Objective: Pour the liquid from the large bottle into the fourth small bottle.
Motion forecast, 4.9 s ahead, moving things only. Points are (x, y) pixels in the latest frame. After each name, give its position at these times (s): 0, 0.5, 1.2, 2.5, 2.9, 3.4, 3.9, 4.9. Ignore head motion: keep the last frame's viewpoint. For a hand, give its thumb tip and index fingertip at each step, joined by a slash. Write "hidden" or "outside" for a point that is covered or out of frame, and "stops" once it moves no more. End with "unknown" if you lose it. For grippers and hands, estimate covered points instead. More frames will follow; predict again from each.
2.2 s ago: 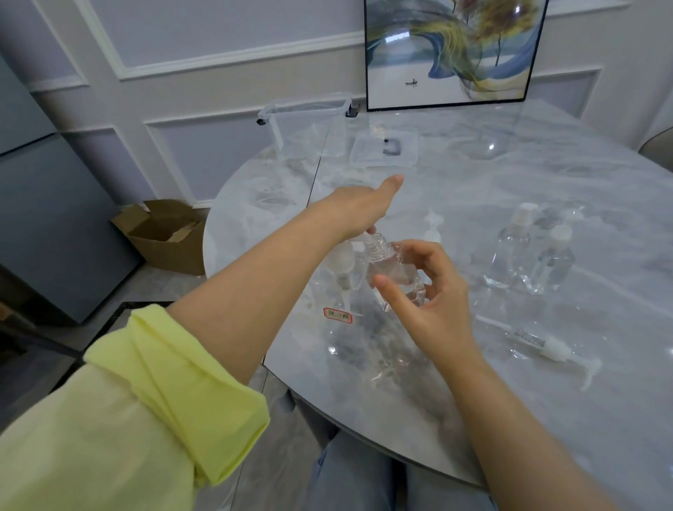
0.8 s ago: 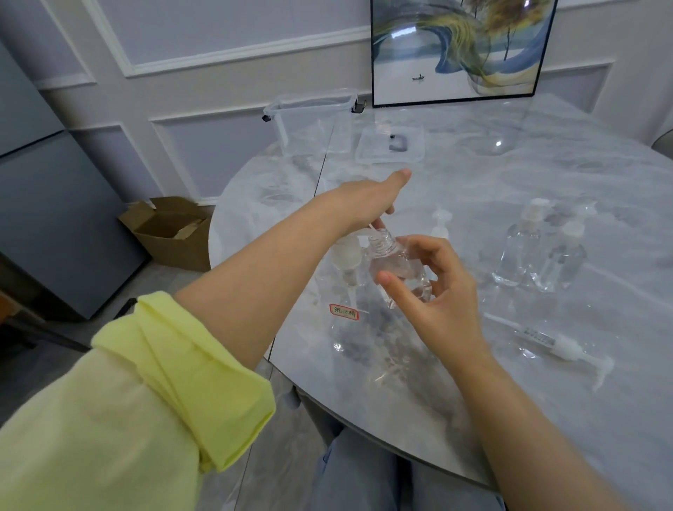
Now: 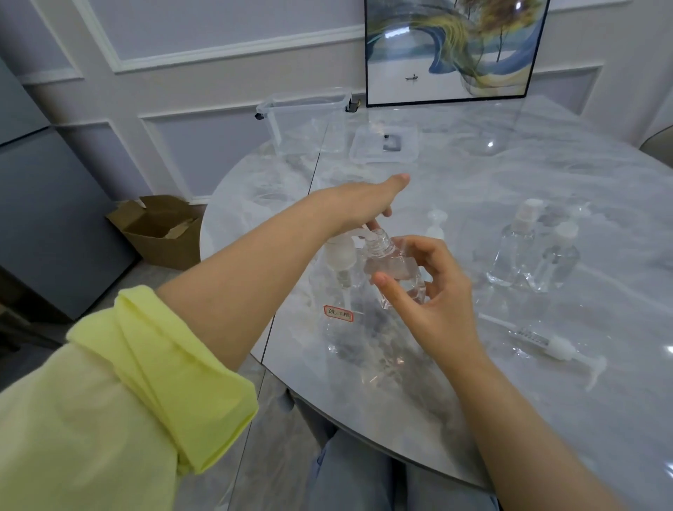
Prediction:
left hand: (407, 170)/(394, 216) (401, 162)/(392, 212) (398, 165)/(390, 214) (398, 159)/(392, 206) (398, 163)/(390, 214) (399, 162)/(389, 212) (398, 157)/(390, 208) (396, 166)/(392, 211)
right hand: (377, 270)/(397, 242) (385, 270)/(397, 228) (385, 275)/(397, 232) (383, 274)/(395, 236) (383, 275)/(395, 237) (382, 276)/(394, 237) (385, 272)/(400, 233) (383, 276)/(395, 238)

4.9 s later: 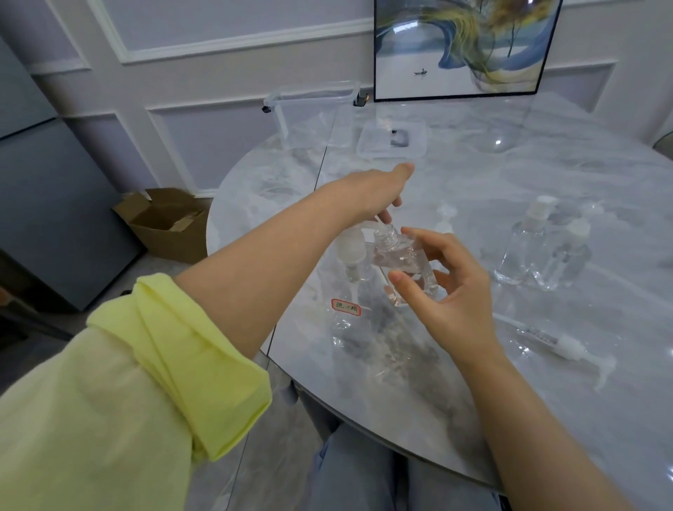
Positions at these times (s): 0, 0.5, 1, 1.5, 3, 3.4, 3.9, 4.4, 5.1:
left hand: (407, 160)/(401, 206) (409, 169)/(400, 216) (382, 142)/(400, 181) (375, 164)/(387, 195) (389, 170)/(386, 203) (393, 168)/(388, 202) (393, 163)/(388, 200) (397, 168)/(388, 203) (396, 173)/(386, 215)

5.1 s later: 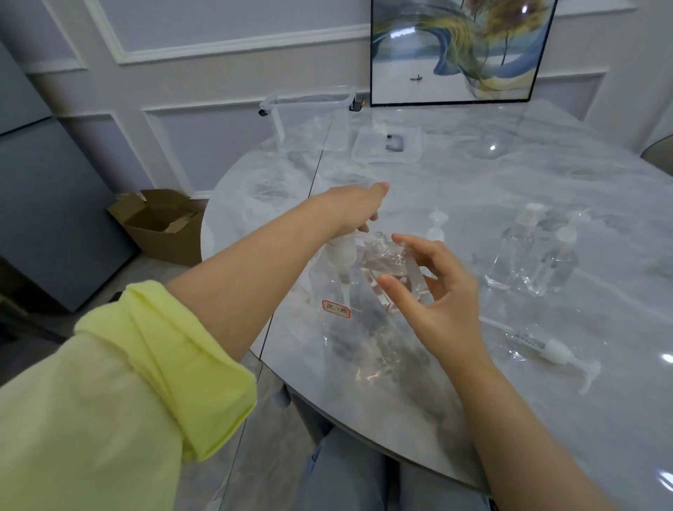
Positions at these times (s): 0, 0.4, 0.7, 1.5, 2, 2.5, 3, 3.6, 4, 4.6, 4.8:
left hand: (388, 179)/(379, 220) (392, 174)/(382, 211) (388, 170)/(383, 207) (391, 177)/(377, 202) (392, 176)/(378, 201) (391, 173)/(377, 200) (387, 170)/(373, 198) (385, 173)/(373, 206) (385, 178)/(373, 210) (381, 181)/(373, 210) (370, 160)/(368, 190)

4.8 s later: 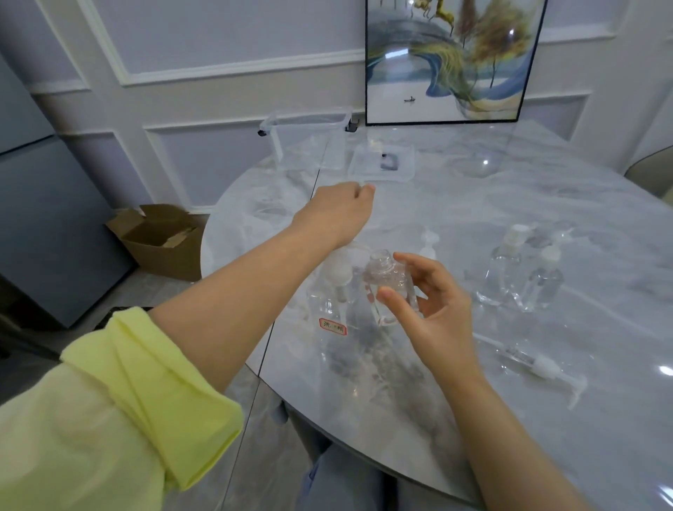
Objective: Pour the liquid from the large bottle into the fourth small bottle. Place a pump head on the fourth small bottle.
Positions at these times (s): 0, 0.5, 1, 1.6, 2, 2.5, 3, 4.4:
small clear square bottle: (388, 289) (437, 310) (452, 322) (441, 327) (447, 344) stops
white pump head with tube: (540, 366) (540, 366) (540, 366) (540, 366) (540, 366) (540, 366) (537, 365) (528, 361)
left hand: (365, 184)/(363, 212) (379, 164)/(371, 171) (389, 152)/(378, 169) (435, 192)/(453, 200) (447, 329)/(471, 290) (435, 363)/(437, 300) (438, 364)/(430, 318) (444, 362)/(429, 334)
right hand: (380, 288)/(395, 258) (428, 309)/(443, 281) (444, 321)/(466, 294) (439, 326)/(458, 302) (443, 343)/(463, 318) (504, 352)/(523, 313) (534, 386)/(542, 355) (511, 366)/(503, 340)

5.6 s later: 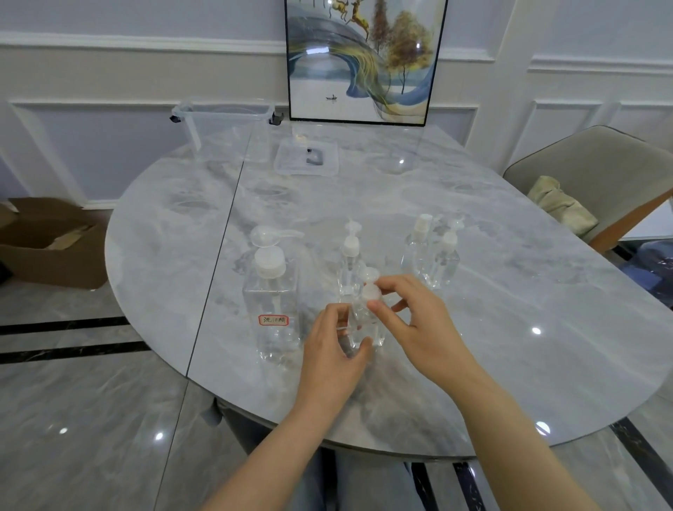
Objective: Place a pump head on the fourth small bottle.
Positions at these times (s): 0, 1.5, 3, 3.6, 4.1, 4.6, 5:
right hand: (370, 303)/(365, 288) (371, 307)/(383, 262) (366, 308)/(373, 280) (366, 313)/(367, 297) (361, 309)/(376, 295) (365, 307)/(369, 294) (359, 331)/(391, 305)

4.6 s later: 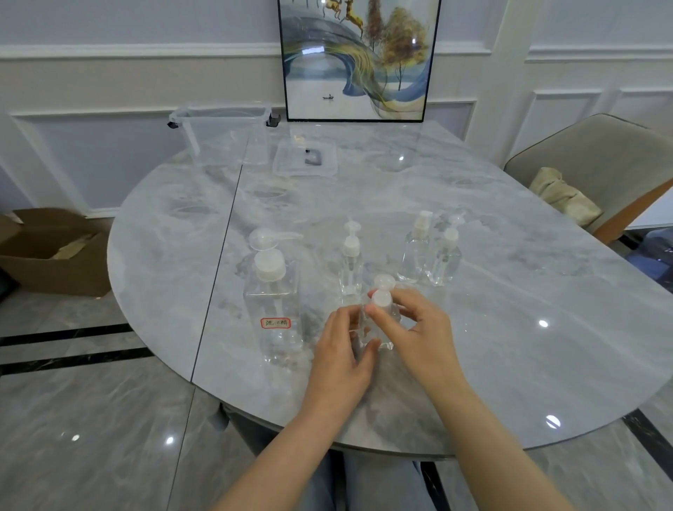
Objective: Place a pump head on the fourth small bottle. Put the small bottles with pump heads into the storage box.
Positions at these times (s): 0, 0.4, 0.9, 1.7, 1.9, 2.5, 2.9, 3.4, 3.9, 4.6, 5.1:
small clear square bottle: (376, 328) (373, 327) (389, 309) (383, 273) stops
white pump head with tube: (382, 298) (378, 297) (394, 280) (386, 245) stops
large clear pump bottle with red-bordered label: (274, 309) (274, 309) (274, 309) (274, 309) (274, 309) (274, 309) (274, 309) (274, 309) (265, 313) (281, 301) (284, 263)
left hand: (374, 339)/(370, 312) (377, 340)/(362, 322) (375, 344)/(372, 311) (363, 340)/(368, 314) (361, 339)/(368, 314) (348, 336)/(368, 307) (312, 299)/(330, 263) (261, 316)/(240, 276) (272, 335)/(264, 289) (288, 330)/(268, 279) (293, 319)/(285, 274)
right hand: (368, 306)/(371, 294) (362, 331)/(393, 304) (378, 314)/(406, 290) (384, 282)/(395, 266) (391, 283)/(397, 272) (407, 300)/(408, 288) (380, 318)/(374, 302) (291, 330)/(295, 273) (290, 338)/(297, 291) (306, 330)/(314, 292) (305, 311)/(308, 280)

